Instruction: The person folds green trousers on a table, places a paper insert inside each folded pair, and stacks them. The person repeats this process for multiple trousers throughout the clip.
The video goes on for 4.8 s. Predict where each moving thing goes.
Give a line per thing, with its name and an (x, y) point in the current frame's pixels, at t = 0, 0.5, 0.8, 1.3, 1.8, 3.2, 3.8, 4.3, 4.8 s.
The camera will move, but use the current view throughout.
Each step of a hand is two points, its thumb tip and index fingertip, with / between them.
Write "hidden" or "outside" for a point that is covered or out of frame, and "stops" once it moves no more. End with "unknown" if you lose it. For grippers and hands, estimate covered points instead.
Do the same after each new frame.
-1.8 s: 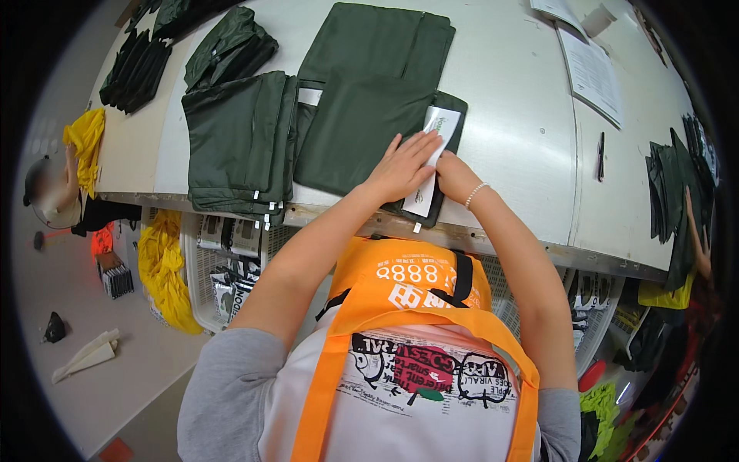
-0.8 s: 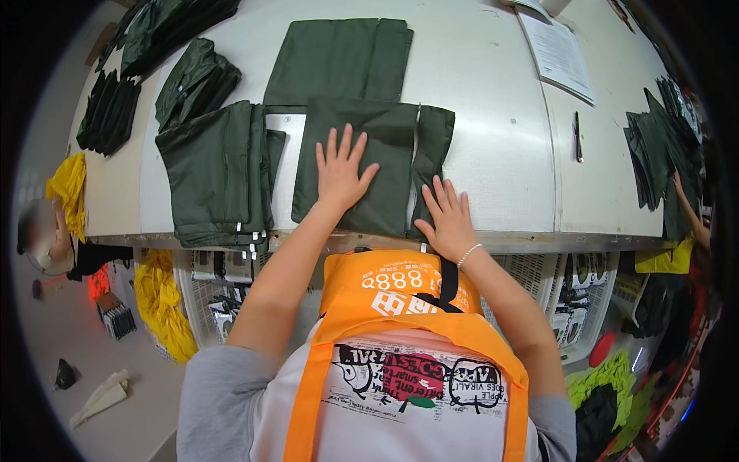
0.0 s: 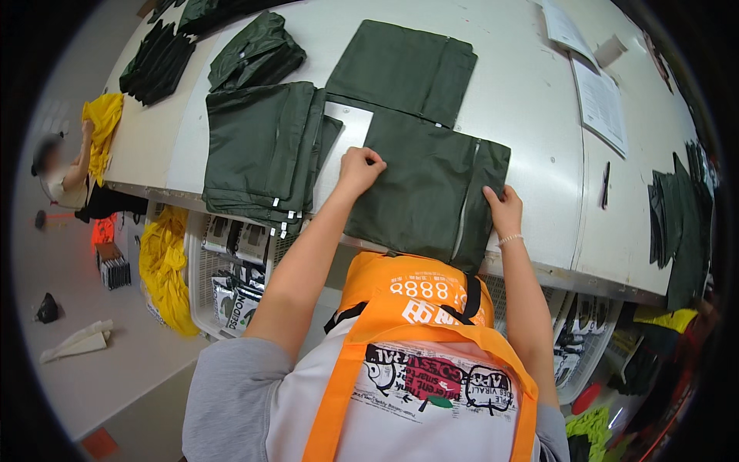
dark green folded fabric piece: (425, 191) (404, 136) (407, 77) stops
dark green folded fabric piece: (260, 144) (260, 144) (271, 150) (420, 120) (420, 164) (418, 164) (406, 161) stops
white printed paper insert: (600, 104) (600, 104) (600, 104) (600, 104) (602, 107) (637, 137) (502, 193) (477, 192) (462, 188)
left hand: (381, 164)/(373, 157) (315, 144)/(302, 125) (276, 140)/(255, 133) (434, 139)/(427, 110) (433, 201)/(428, 156) (433, 183)/(433, 179) (446, 183)/(446, 176) (446, 183)/(446, 176) (436, 189)/(447, 173)
right hand: (483, 192)/(493, 187) (466, 149)/(466, 154) (342, 138)/(349, 123) (436, 172)/(446, 176) (592, 132)/(589, 140) (653, 226)/(652, 213) (534, 234)/(531, 226) (482, 222)/(482, 209) (528, 174)/(521, 179)

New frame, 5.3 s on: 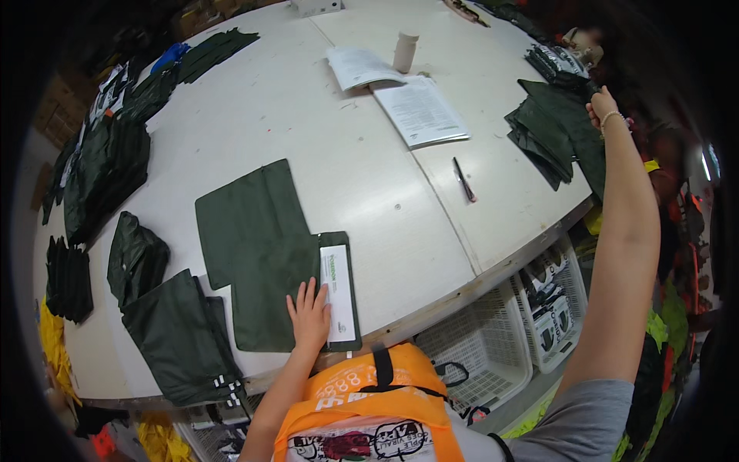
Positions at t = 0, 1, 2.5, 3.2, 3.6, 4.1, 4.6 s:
dark green folded fabric piece: (286, 295) (284, 300) (297, 291) (319, 297) (287, 323) (257, 223) (293, 268)
left hand: (328, 305)/(325, 286) (321, 307)/(317, 282) (359, 311)/(347, 264) (298, 287)/(274, 270) (234, 331)/(207, 311) (179, 334)/(160, 335) (339, 300)/(318, 273)
right hand: (593, 94)/(602, 83) (345, 294)/(347, 289) (378, 313)/(378, 308) (385, 301)/(398, 285) (347, 308)/(355, 299) (302, 269)/(293, 245) (412, 148)/(425, 135)

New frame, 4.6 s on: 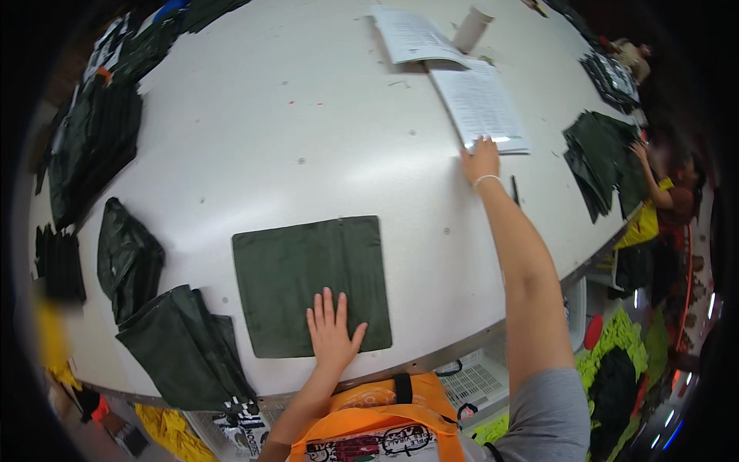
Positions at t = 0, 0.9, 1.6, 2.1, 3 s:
dark green folded fabric piece: (312, 286) (312, 312) (308, 308) (311, 302) (317, 325)
white printed paper insert: (479, 104) (394, 236) (406, 271) (426, 257) (383, 317)
left hand: (362, 325)/(341, 295) (383, 335)/(359, 302) (379, 316)/(380, 315) (353, 313)/(336, 292) (357, 328)/(353, 328)
right hand: (463, 150)/(479, 138) (459, 299)/(454, 283) (473, 305)/(464, 302) (480, 290)/(480, 282) (399, 329)/(396, 318)

